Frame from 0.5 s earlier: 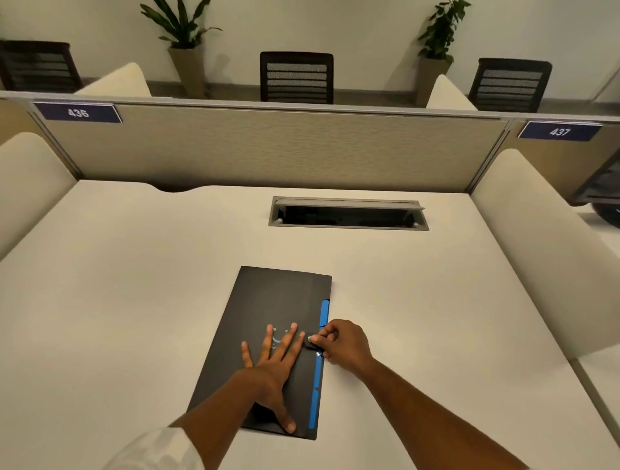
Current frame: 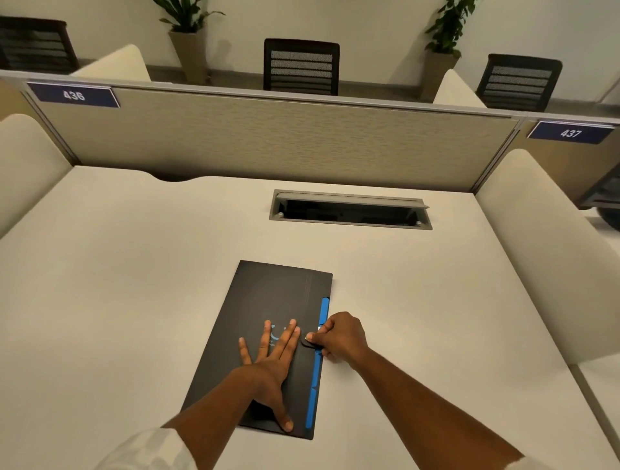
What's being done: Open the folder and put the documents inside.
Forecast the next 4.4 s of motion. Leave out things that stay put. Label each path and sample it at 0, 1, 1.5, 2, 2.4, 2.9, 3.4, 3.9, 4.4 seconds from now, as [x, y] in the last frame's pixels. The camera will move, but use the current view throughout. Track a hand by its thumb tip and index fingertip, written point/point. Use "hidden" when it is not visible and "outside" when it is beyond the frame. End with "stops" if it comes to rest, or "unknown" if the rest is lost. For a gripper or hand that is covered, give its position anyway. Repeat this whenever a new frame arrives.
black folder with blue smiley: [265, 339] [265, 342] [269, 346] [260, 348] [228, 321] [200, 256] [214, 222] [222, 217] [224, 215]
left hand: [290, 433]/[297, 329] [299, 430]/[296, 333] [248, 367]/[213, 337] [222, 347]/[214, 334] [183, 326]/[180, 307] [157, 258]/[160, 245] [181, 219]/[177, 213] [199, 224]/[185, 206] [205, 230]/[190, 206]
right hand: [306, 332]/[320, 340] [309, 325]/[326, 332] [313, 337]/[332, 332] [315, 338]/[312, 352] [281, 309]/[278, 315] [249, 248]/[249, 252] [253, 219]/[257, 221] [256, 217]/[269, 213] [261, 215]/[274, 210]

